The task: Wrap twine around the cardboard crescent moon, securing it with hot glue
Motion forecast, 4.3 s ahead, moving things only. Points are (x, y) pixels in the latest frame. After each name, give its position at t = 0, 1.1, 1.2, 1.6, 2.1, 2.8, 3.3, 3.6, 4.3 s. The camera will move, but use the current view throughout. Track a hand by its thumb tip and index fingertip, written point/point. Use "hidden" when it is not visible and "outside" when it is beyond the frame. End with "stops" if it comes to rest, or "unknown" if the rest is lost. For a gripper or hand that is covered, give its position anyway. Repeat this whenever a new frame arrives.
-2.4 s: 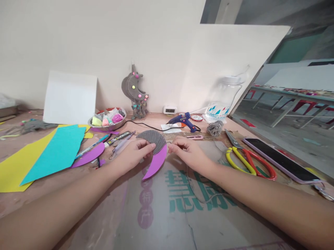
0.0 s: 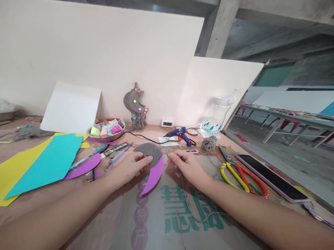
loose strand of gray twine: (183, 185) (183, 188) (184, 190) (183, 192) (182, 191) (182, 192) (175, 180) (175, 178) (176, 184)
left hand: (154, 156)/(147, 169) (156, 161)/(151, 169) (156, 161)/(151, 171) (155, 160)/(150, 171) (155, 163)/(150, 172) (155, 161)/(149, 170) (149, 152)/(146, 161) (148, 151)/(145, 160) (149, 154)/(146, 163)
right hand: (170, 154)/(170, 163) (163, 164)/(168, 172) (163, 164)/(166, 172) (162, 164)/(164, 172) (162, 164)/(163, 169) (165, 157)/(165, 171) (175, 146)/(174, 153) (176, 146)/(176, 157) (168, 155)/(174, 163)

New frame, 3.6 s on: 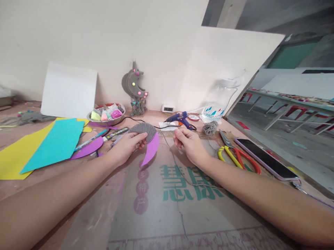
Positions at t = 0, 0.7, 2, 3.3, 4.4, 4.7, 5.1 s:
purple crescent moon partly wrapped in twine: (152, 138) (154, 140) (158, 143) (159, 143) (159, 145) (160, 143) (158, 142)
loose strand of gray twine: (174, 158) (175, 163) (178, 167) stops
left hand: (148, 134)/(146, 142) (150, 137)/(147, 146) (155, 142)/(149, 152) (156, 145)/(151, 154) (157, 149)/(153, 156) (155, 142)/(151, 155) (155, 142)/(149, 153)
right hand: (176, 129)/(176, 139) (168, 138)/(174, 145) (160, 150)/(159, 154) (162, 146)/(166, 154) (162, 145)/(165, 152) stops

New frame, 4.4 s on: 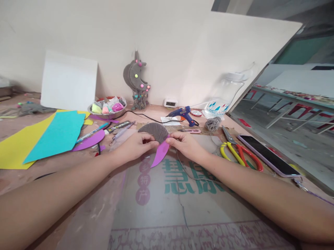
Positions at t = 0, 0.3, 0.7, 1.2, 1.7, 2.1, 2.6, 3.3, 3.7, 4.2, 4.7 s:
loose strand of gray twine: (180, 162) (180, 162) (180, 161) (180, 160) (180, 160) (179, 161) (175, 147) stops
pink utility knife: (192, 131) (192, 131) (192, 131) (192, 131) (192, 131) (192, 131) (192, 131) (187, 130) (182, 128) (170, 139) (173, 137)
left hand: (160, 143)/(155, 150) (158, 136)/(153, 149) (158, 136)/(152, 146) (156, 134)/(150, 144) (157, 135)/(150, 145) (156, 135)/(149, 145) (155, 134)/(149, 144) (155, 134)/(149, 145) (155, 135)/(149, 145) stops
right hand: (165, 139)/(168, 147) (165, 139)/(169, 147) (167, 138)/(167, 146) (169, 136)/(168, 140) (169, 135)/(169, 141) (166, 140)/(168, 139) (183, 121)/(182, 122) (192, 130)/(187, 124) (195, 132)/(186, 126) (173, 141)/(165, 130) (173, 139)/(172, 135)

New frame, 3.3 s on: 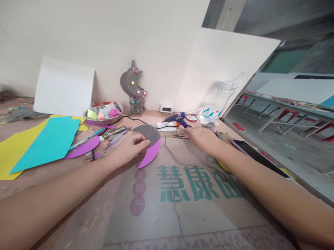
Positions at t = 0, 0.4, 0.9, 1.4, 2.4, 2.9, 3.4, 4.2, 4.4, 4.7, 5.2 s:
purple crescent moon partly wrapped in twine: (154, 140) (154, 140) (154, 141) (155, 143) (155, 143) (155, 143) (155, 143) (156, 143) (157, 145) (157, 147) (158, 148)
pink utility knife: (182, 136) (178, 134) (166, 146) (168, 143) (168, 143) (168, 143) (169, 143) (182, 136) (180, 132) stops
left hand: (151, 140)/(144, 151) (151, 141)/(145, 151) (151, 142)/(145, 151) (151, 143)/(145, 152) (152, 143)/(145, 152) (152, 144)/(145, 152) (152, 143)/(145, 152) (152, 144)/(146, 153) (153, 146)/(147, 154) (154, 148)/(148, 155) (154, 149)/(148, 157)
right hand: (187, 135)/(182, 130) (190, 137)/(181, 132) (168, 147)/(160, 136) (169, 145)/(167, 140) (168, 146)/(167, 141) (168, 146)/(167, 142) (168, 145)/(166, 140) (172, 138)/(169, 133) (164, 146)/(162, 141) (167, 142)/(168, 146) (169, 140)/(169, 145)

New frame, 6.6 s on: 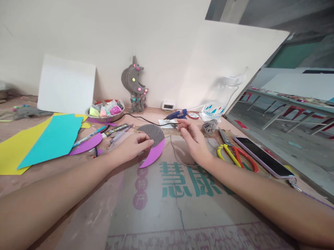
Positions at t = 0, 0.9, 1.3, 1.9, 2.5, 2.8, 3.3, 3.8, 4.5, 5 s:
loose strand of gray twine: (174, 153) (174, 153) (174, 153) (175, 155) (174, 155) (174, 155) (175, 155) (177, 158) (177, 160) (176, 157)
right hand: (183, 129)/(178, 122) (180, 132)/(179, 141) (176, 134)/(176, 141) (174, 138)/(168, 140) (173, 139)/(173, 139) (177, 141)/(173, 141) (178, 145)/(176, 146) (167, 143)/(168, 149) (166, 143)/(168, 149) (170, 136)/(172, 144)

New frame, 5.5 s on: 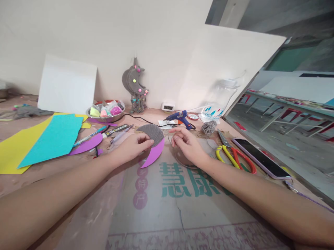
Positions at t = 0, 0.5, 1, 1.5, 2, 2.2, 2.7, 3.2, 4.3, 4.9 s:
purple crescent moon partly wrapped in twine: (158, 140) (158, 141) (162, 140) (161, 142) (149, 126) (148, 126) (151, 128) (155, 131) (155, 135) (153, 133)
loose strand of gray twine: (174, 154) (175, 155) (176, 159) (179, 162) (169, 141) (167, 138) (172, 145) (180, 147) (180, 147) hidden
blue hot glue gun: (180, 117) (180, 117) (180, 117) (180, 117) (180, 117) (180, 117) (180, 117) (180, 116) (194, 113) (182, 144)
left hand: (155, 141)/(148, 150) (155, 141)/(148, 151) (156, 141)/(151, 150) (152, 139)/(152, 154) (142, 126)/(145, 137) (140, 125)/(144, 136) (146, 129)/(144, 138) (149, 131)/(146, 143) stops
right hand: (174, 136)/(170, 133) (172, 137)/(174, 147) (170, 140)/(170, 146) (174, 147)/(171, 147) (168, 145)/(171, 156) (169, 145)/(165, 140) (174, 154)/(172, 169) (189, 126)/(189, 122) (186, 119)/(184, 118) (175, 148)/(176, 151)

